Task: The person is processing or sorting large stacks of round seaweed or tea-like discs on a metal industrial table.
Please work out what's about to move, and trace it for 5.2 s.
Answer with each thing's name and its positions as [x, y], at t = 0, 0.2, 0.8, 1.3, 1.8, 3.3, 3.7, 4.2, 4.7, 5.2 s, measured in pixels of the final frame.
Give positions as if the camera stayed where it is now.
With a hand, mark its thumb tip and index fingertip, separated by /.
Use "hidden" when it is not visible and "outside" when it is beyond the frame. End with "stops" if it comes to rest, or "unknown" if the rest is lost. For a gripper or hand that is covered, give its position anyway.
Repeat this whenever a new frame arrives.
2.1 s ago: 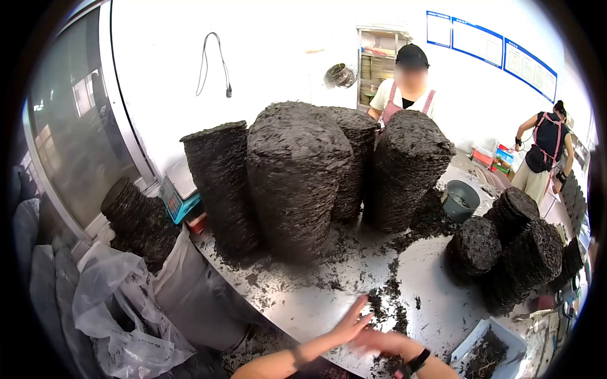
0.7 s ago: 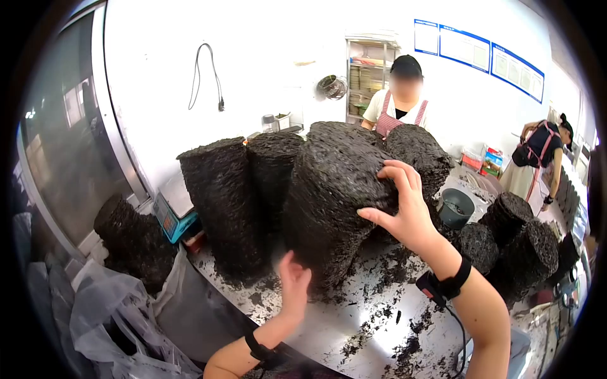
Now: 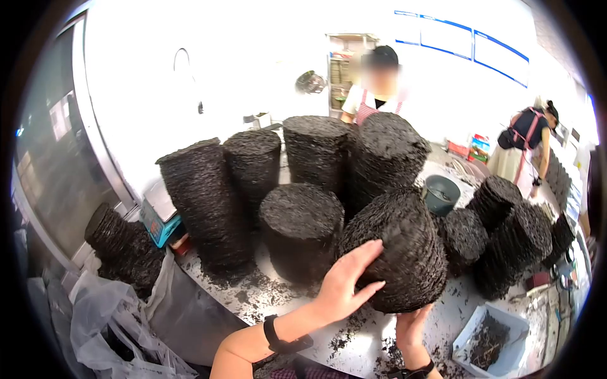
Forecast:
large stack of dark seaweed discs: [396, 251] [377, 253] [371, 263] [357, 255] stops
small batch of seaweed discs: hidden hidden hidden [430, 279] [415, 309] [397, 328] [406, 326] [400, 317] [411, 316] [396, 321]
left hand: [379, 282]/[379, 246] [392, 308]/[400, 276] [349, 272]/[332, 263] [407, 320]/[396, 276] [415, 330]/[397, 306] [383, 361]/[376, 323] [390, 351]/[388, 327] [353, 331]/[373, 320] [391, 354]/[387, 321] [381, 353]/[378, 323]
right hand: [433, 303]/[416, 283] [393, 302]/[387, 296] [367, 310]/[385, 291] [414, 324]/[440, 296] [422, 335]/[426, 321] [467, 344]/[470, 339] [448, 333]/[451, 330] [447, 335]/[448, 328] [408, 358]/[425, 330] [456, 348]/[469, 340]

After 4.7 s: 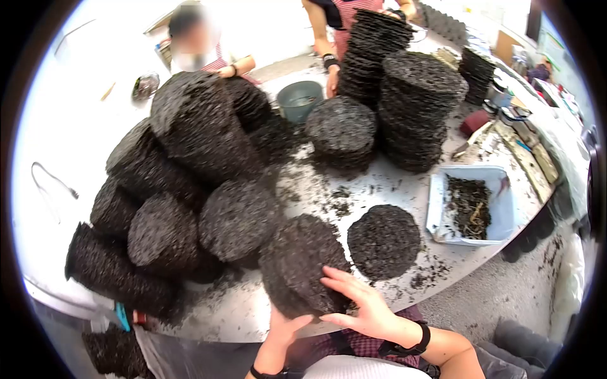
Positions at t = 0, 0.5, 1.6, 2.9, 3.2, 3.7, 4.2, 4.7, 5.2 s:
small batch of seaweed discs: [303, 266] [300, 275] [303, 279] [304, 280] [307, 277] [296, 282] [304, 282] [307, 284] [300, 285]
left hand: [311, 317]/[292, 279] [303, 320]/[285, 285] [312, 324]/[291, 290] [286, 328]/[296, 290] [318, 335]/[297, 293] [294, 326]/[286, 292] [314, 329]/[299, 296] stops
right hand: [326, 319]/[326, 278] [407, 257]/[419, 239] [379, 291]/[382, 271] [325, 333]/[326, 301] [325, 329]/[328, 286] [415, 260]/[435, 236] [330, 325]/[323, 298] [371, 302]/[376, 271] [362, 302]/[364, 279]

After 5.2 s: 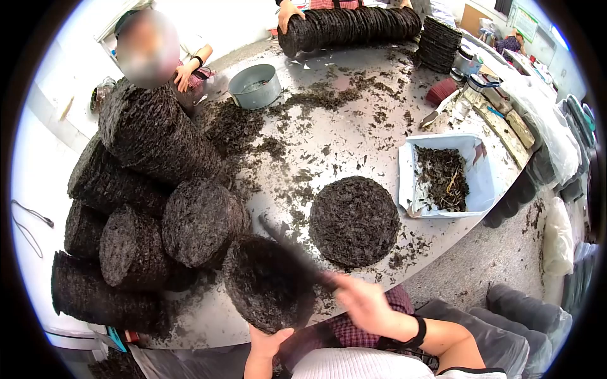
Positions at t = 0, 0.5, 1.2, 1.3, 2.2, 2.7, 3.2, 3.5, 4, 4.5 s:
small batch of seaweed discs: [268, 283] [276, 282] [268, 280] [261, 281] [358, 217] hidden hidden hidden hidden hidden
small batch of seaweed discs: hidden hidden hidden hidden hidden hidden [253, 246] [245, 253] [236, 247] [229, 260]
left hand: [293, 329]/[268, 296] [302, 325]/[279, 294] [289, 327]/[266, 287] [278, 330]/[257, 288] [287, 320]/[265, 290] [225, 269]/[212, 226] [267, 310]/[270, 277] [229, 286]/[210, 277] [253, 311]/[218, 278] [269, 310]/[253, 289]
right hand: [336, 296]/[334, 270] [311, 328]/[302, 295] [315, 317]/[295, 293] [353, 281]/[348, 258] [381, 247]/[398, 221] [362, 276]/[363, 250] [290, 313]/[278, 277] [286, 311]/[267, 279] [268, 324]/[260, 269] [326, 275]/[317, 253]

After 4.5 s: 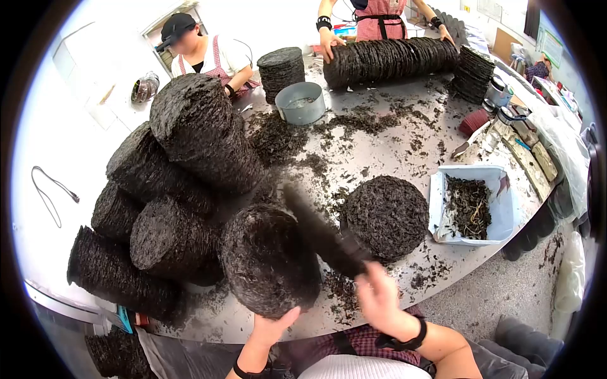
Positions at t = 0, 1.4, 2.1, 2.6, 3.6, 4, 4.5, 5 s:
small batch of seaweed discs: [269, 261] [311, 274] hidden hidden hidden hidden hidden hidden
small batch of seaweed discs: hidden hidden hidden [296, 247] [287, 261] [279, 260] [286, 249] [280, 251]
left hand: [299, 311]/[287, 289] [312, 318]/[302, 290] [235, 262]/[237, 261] [266, 282]/[239, 267] [298, 307]/[289, 280] [290, 307]/[279, 279] [265, 293]/[276, 265] [263, 302]/[269, 270]
right hand: [358, 283]/[353, 263] [352, 307]/[337, 286] [387, 265]/[394, 238] [299, 304]/[305, 262] [304, 315]/[305, 273] [355, 272]/[357, 244] [324, 299]/[324, 255] [304, 311]/[296, 269]

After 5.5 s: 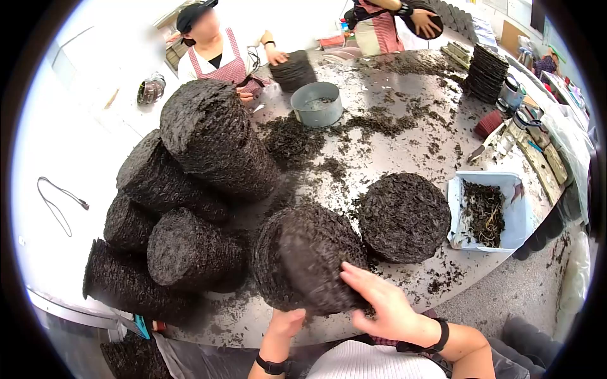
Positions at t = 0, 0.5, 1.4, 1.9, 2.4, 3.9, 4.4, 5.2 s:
small batch of seaweed discs: [308, 259] [306, 263] [305, 267] [307, 267] [299, 270] hidden hidden hidden
small batch of seaweed discs: hidden hidden hidden hidden hidden [331, 226] [311, 250] [319, 253]
left hand: [304, 310]/[301, 277] [283, 312]/[293, 283] [290, 316]/[296, 287] [310, 320]/[308, 287] [290, 319]/[290, 293] [345, 279]/[335, 261] [301, 292]/[309, 274] [329, 304]/[321, 277]
right hand: [358, 308]/[346, 273] [380, 295]/[387, 253] [384, 293]/[395, 255] [338, 325]/[333, 293] [436, 252]/[432, 239] [452, 229]/[459, 215] [357, 310]/[356, 275] [376, 301]/[384, 261]

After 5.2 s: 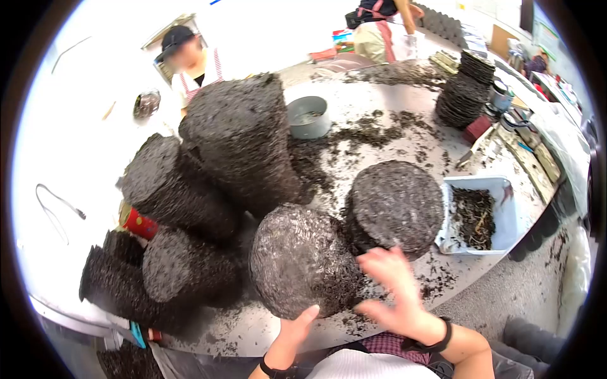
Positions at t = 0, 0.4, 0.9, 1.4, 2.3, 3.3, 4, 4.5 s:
large stack of dark seaweed discs: [277, 262] [277, 262] [277, 262] [277, 262] [277, 262] [277, 262] [277, 262] [328, 263]
small batch of seaweed discs: [305, 261] [305, 265] [304, 260] [298, 264] [300, 273] hidden hidden hidden
loose pile of seaweed discs: [395, 210] [395, 210] [395, 210] [395, 210] [395, 210] [400, 201] [394, 154] [394, 154]
left hand: [316, 309]/[308, 284] [322, 312]/[313, 286] [320, 312]/[308, 286] [301, 318]/[290, 291] [297, 320]/[287, 288] [378, 259]/[368, 221] [268, 280]/[268, 278] [332, 297]/[324, 274]
right hand: [359, 305]/[365, 266] [336, 311]/[330, 285] [337, 309]/[330, 292] [433, 250]/[430, 241] [389, 265]/[385, 239] [395, 268]/[399, 238] [370, 236]/[365, 209] [339, 307]/[347, 283]

